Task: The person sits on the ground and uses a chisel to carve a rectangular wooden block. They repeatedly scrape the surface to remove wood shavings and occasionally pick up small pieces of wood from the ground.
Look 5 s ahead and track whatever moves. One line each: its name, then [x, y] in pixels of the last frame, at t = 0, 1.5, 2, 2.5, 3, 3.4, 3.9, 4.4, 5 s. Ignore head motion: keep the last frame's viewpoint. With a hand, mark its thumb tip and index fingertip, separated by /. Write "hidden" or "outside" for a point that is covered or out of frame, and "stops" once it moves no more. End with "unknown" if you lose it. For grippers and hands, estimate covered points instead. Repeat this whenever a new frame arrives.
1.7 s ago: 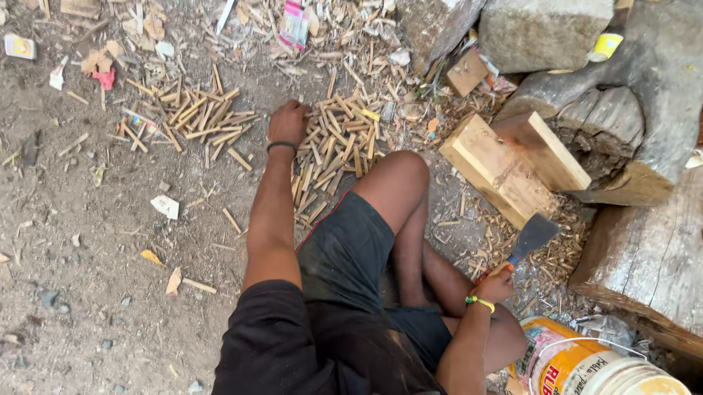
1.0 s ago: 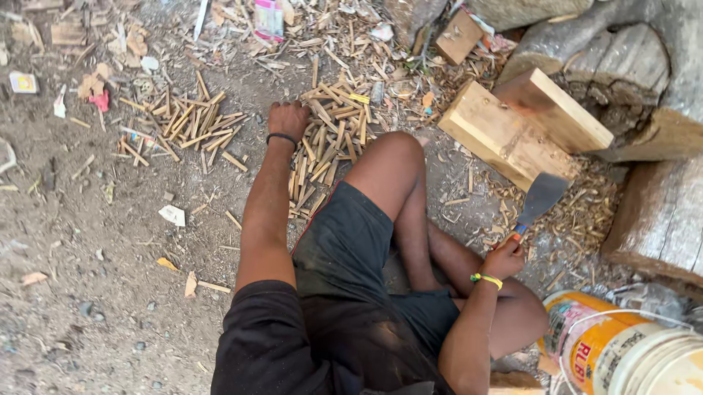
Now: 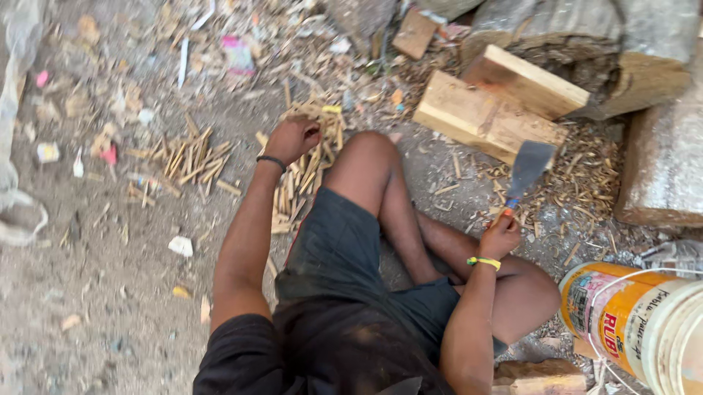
wide-bladed chisel with wooden handle: [516, 193] [491, 178] [477, 169] [476, 171] [474, 169] [472, 166] [483, 160] [512, 171] [490, 183]
small wooden stick: [312, 131] [489, 92] [493, 93] [493, 93] [493, 93] [493, 93] [493, 93] [493, 93] [487, 104]
left hand: [320, 137]/[317, 130] [487, 96]/[475, 88] [515, 174]/[511, 161] [515, 170]/[509, 159] [514, 165]/[511, 153] [514, 157]/[517, 151] [521, 145]/[515, 145] [507, 135]/[509, 125] [476, 125]/[480, 106]
right hand: [510, 210]/[497, 218] [486, 200]/[473, 204] [478, 192]/[463, 198] [478, 191]/[461, 195] [475, 190]/[458, 196] [467, 188]/[450, 195] [476, 169]/[459, 175] [508, 192]/[487, 191] [489, 202]/[472, 206]

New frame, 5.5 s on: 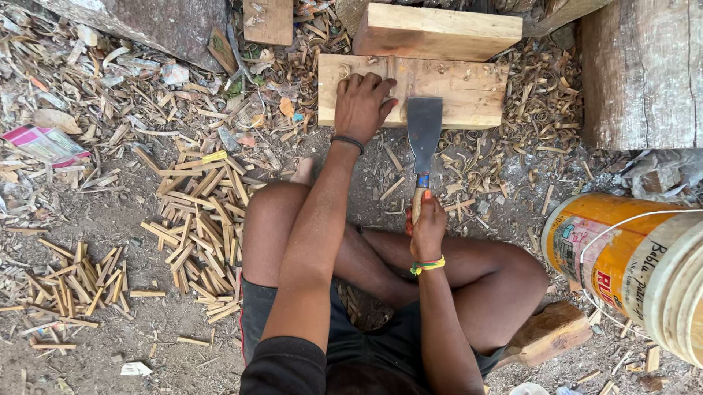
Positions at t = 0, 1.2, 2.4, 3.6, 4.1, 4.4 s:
wide-bladed chisel with wooden handle: [423, 167] [412, 173] [409, 127] [424, 167] [420, 168] [416, 165]
left hand: [395, 101]/[393, 83] [453, 161]/[448, 142] [444, 99]/[437, 95] [388, 105]/[388, 83] [382, 94]/[384, 71] [415, 99]/[398, 54]
right hand: [429, 194]/[416, 203] [423, 191]/[406, 205] [421, 146]/[399, 155] [426, 192]/[414, 202] [424, 191]/[411, 203] [421, 190]/[408, 202]

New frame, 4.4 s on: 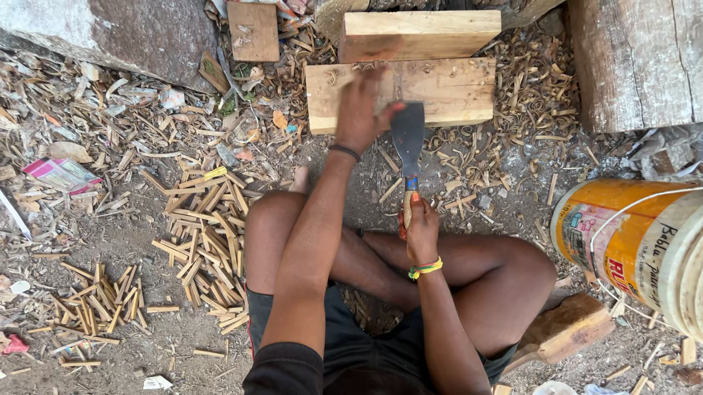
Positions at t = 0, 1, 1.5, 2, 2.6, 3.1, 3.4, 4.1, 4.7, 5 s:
wide-bladed chisel with wooden handle: [411, 170] [400, 169] [405, 133] [416, 151] [405, 173] [404, 169] [404, 171] [401, 149] [409, 140] [467, 147]
left hand: [404, 106]/[385, 64] [436, 140]/[418, 142] [447, 102]/[429, 107] [456, 127]/[438, 126] [441, 151]/[425, 149] [440, 148]/[427, 146] [439, 143]/[423, 143] [440, 125]/[428, 125] [448, 117]/[427, 119] [411, 130]/[401, 120]
right hand: [417, 195]/[405, 207] [407, 191]/[395, 204] [409, 160]/[395, 177] [427, 170]/[410, 186] [417, 191]/[405, 206] [415, 190]/[401, 203] [415, 189]/[401, 204] [408, 174]/[395, 185] [421, 151]/[402, 166] [469, 168]/[444, 180]

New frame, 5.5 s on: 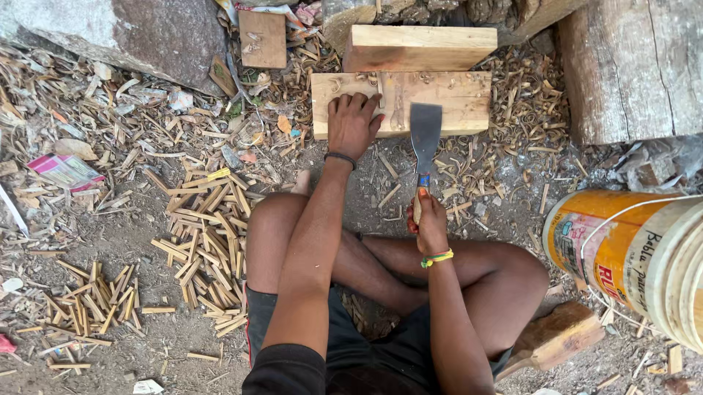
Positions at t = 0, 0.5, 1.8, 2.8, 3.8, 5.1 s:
wide-bladed chisel with wooden handle: [424, 169] [423, 169] [399, 176] [401, 146] [413, 177] [419, 141]
left hand: [383, 117]/[377, 95] [382, 112]/[372, 92] [436, 153]/[419, 154] [435, 120]/[432, 122] [451, 161]/[437, 157] [405, 114]/[403, 89]
right hand: [424, 190]/[416, 202] [419, 192]/[413, 204] [413, 198]/[396, 210] [400, 158]/[386, 176] [425, 186]/[410, 203] [424, 161]/[403, 172]

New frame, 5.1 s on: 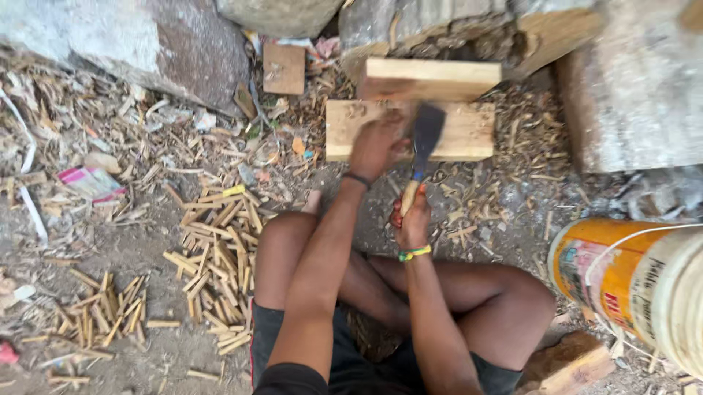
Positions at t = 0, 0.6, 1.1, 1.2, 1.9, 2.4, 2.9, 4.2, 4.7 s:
wide-bladed chisel with wooden handle: [418, 167] [411, 192] [416, 194] [416, 193] [406, 199] [404, 184] [404, 151] [430, 171] [433, 199]
small wooden stick: hidden [377, 116] [378, 119] [382, 112] [382, 112] [382, 112] hidden [372, 109] [118, 262]
left hand: [405, 142]/[402, 119] [381, 139]/[374, 122] [376, 139]/[364, 119] [385, 144]/[368, 112] [441, 180]/[436, 162] [427, 154]/[431, 148] [426, 119]/[431, 120] [356, 119]/[354, 113] [123, 283]/[117, 282]
right hand: [424, 187]/[403, 197] [413, 213]/[403, 225] [417, 214]/[409, 225] [418, 215]/[409, 226] [417, 214]/[402, 228] [410, 204]/[396, 217] [410, 166]/[396, 181] [427, 191]/[414, 203] [424, 202]/[415, 219]

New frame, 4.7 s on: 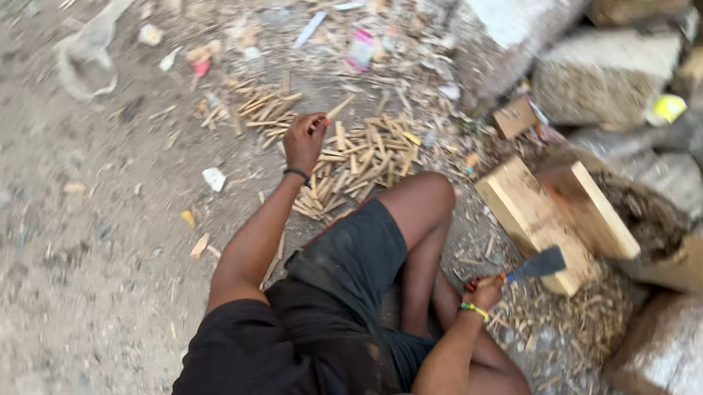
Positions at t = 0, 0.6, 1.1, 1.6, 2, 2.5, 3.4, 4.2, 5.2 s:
wide-bladed chisel with wooden handle: [518, 274] [510, 263] [519, 259] [518, 258] [519, 257] [519, 257] [520, 257] [519, 259] [509, 262]
small wooden stick: hidden hidden hidden hidden hidden hidden [328, 153] [402, 160] hidden
left hand: [327, 121]/[323, 117] [251, 154]/[227, 136] [307, 173]/[304, 162] [326, 166]/[325, 161] [319, 179]/[315, 177] [329, 179]/[324, 168] [338, 161]/[331, 156] [407, 170]/[421, 146] [525, 197]/[531, 200]
right hand: [510, 271]/[490, 276] [505, 255]/[487, 263] [510, 257]/[497, 266] [510, 256]/[499, 263] [509, 257]/[499, 263] [509, 257]/[499, 264] [507, 255]/[497, 263] [501, 256]/[492, 263] [489, 265]/[481, 271]

